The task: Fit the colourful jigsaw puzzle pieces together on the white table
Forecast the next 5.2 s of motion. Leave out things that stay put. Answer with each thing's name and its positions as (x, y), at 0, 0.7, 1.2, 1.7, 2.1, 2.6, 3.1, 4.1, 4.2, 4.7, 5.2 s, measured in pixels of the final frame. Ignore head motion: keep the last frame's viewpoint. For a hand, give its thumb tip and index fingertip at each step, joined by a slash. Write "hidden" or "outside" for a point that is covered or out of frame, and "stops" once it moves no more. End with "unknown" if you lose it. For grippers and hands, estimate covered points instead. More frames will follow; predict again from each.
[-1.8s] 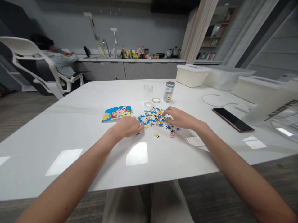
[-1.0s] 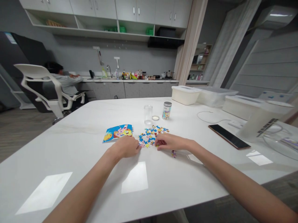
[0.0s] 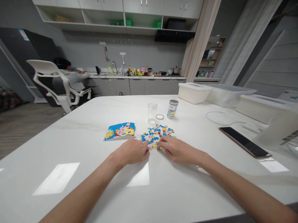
yellow puzzle piece with dark edge: (161, 149) (161, 152) (161, 152) (162, 151) (162, 150) (162, 150) (162, 150) (159, 152) (158, 152) (157, 155) (158, 157)
left hand: (147, 149)/(144, 147) (144, 148)/(144, 145) (144, 146)/(141, 144) (147, 148)/(143, 148) (146, 149)/(143, 147) (148, 150)/(147, 149) (148, 150)/(147, 144) (153, 157)/(151, 154) stops
right hand: (168, 149)/(158, 150) (164, 153)/(159, 154) (168, 150)/(158, 155) (163, 151)/(152, 153) (163, 148)/(157, 149) (170, 140)/(167, 139) (175, 139)/(176, 139) (173, 138)/(172, 140) (174, 138)/(172, 140) (172, 139)/(172, 141) (172, 137)/(169, 139)

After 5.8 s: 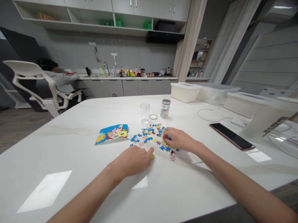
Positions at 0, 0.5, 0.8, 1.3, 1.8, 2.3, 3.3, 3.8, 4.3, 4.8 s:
yellow puzzle piece with dark edge: (152, 157) (152, 157) (152, 157) (151, 155) (156, 160) (157, 161) (156, 157) (155, 156) (154, 156) (152, 155)
left hand: (148, 158)/(147, 156) (147, 158)/(147, 156) (147, 158)/(147, 156) (142, 149)/(141, 148) (149, 160)/(150, 157) (149, 160)/(149, 160) (148, 159)/(148, 159) (148, 156)/(148, 157) (147, 154)/(146, 158) (147, 156)/(142, 163)
right hand: (166, 138)/(164, 141) (166, 138)/(164, 140) (167, 138)/(164, 142) (164, 143)/(167, 144) (166, 143)/(165, 143) (167, 141)/(164, 142) (166, 140)/(159, 137) (162, 146)/(159, 144) (160, 148)/(157, 147) (159, 151)/(158, 149)

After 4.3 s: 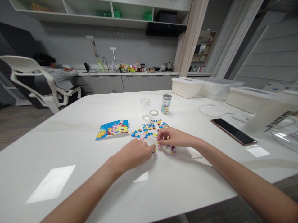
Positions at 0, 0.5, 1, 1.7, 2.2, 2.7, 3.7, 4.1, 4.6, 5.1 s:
yellow puzzle piece with dark edge: (155, 151) (153, 150) (151, 150) (155, 150) (156, 147) (156, 147) (156, 147) (156, 147) (155, 143) (150, 138)
multicoloured puzzle piece: (159, 144) (158, 145) (156, 140) (149, 142) hidden hidden hidden hidden hidden hidden
left hand: (147, 149)/(146, 153) (148, 151)/(143, 157) (157, 142)/(154, 147) (150, 141)/(148, 143) (135, 138)/(134, 140) (141, 145)/(137, 144) (140, 146)/(139, 137) (145, 150)/(151, 145) (146, 151)/(151, 145) (145, 148)/(148, 137)
right hand: (161, 143)/(158, 142) (160, 146)/(158, 144) (157, 142)/(156, 140) (159, 150)/(156, 153) (164, 134)/(162, 137) (168, 150)/(168, 131) (178, 144)/(169, 130) (187, 135)/(176, 127) (182, 137)/(180, 136) (181, 138)/(181, 137)

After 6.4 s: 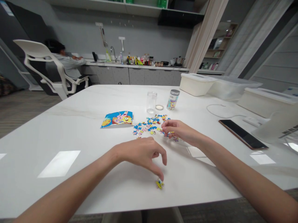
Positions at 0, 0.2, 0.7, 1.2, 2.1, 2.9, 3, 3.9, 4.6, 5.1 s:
yellow cartoon-face puzzle section: (160, 183) (160, 184) (157, 150) (157, 150) (157, 150) (156, 149) (155, 148) (155, 144) (154, 146) (155, 147)
yellow and white puzzle piece: hidden hidden hidden hidden hidden (157, 115) (157, 116) (159, 142) (160, 146) (160, 148)
left hand: (167, 179)/(164, 166) (160, 195)/(167, 181) (152, 147)/(151, 140) (155, 152)/(159, 148) (154, 151)/(157, 151) (153, 151)/(155, 151) (152, 149)/(154, 149) (151, 146)/(152, 144) (151, 149)/(150, 146) (152, 149)/(151, 145)
right hand: (161, 131)/(163, 130) (160, 132)/(162, 131) (160, 132)/(162, 132) (159, 138)/(160, 139) (167, 125)/(167, 125) (157, 117)/(156, 116) (158, 116)/(156, 117) (165, 146)/(158, 143) (164, 148)/(158, 145) (163, 147)/(164, 146)

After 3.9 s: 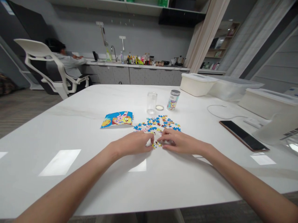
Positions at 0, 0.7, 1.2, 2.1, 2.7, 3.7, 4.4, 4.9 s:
yellow and white puzzle piece: (159, 143) (160, 147) (160, 149) (160, 148) (159, 148) (162, 147) (161, 149) (161, 150)
left hand: (151, 147)/(152, 144) (151, 150)/(150, 146) (152, 150)/(151, 146) (150, 148)/(151, 148) (151, 149)/(153, 148) (151, 149)/(154, 149) stops
right hand: (164, 147)/(157, 144) (163, 149)/(158, 146) (163, 148)/(164, 147) (162, 144)/(158, 148) (164, 146)/(160, 147) (162, 145)/(160, 145) (164, 148)/(160, 149) (162, 151)/(163, 153)

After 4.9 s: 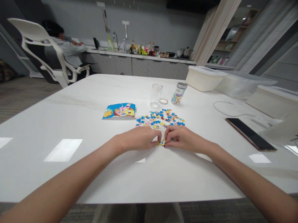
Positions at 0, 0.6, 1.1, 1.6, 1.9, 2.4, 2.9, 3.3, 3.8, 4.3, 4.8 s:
left hand: (156, 143)/(158, 143) (157, 143)/(158, 143) (150, 139)/(153, 136) (155, 143)/(156, 140) (156, 143)/(157, 139) (160, 144)/(160, 141) (157, 144)/(159, 141) (156, 145)/(159, 142) stops
right hand: (165, 145)/(166, 147) (170, 145)/(165, 145) (172, 128)/(169, 129) (178, 121)/(175, 122) (176, 122)/(175, 123) (175, 122)/(174, 124) (186, 117)/(184, 116) (188, 119)/(184, 118) (179, 125)/(178, 124) (181, 124)/(177, 123) (177, 123)/(170, 122)

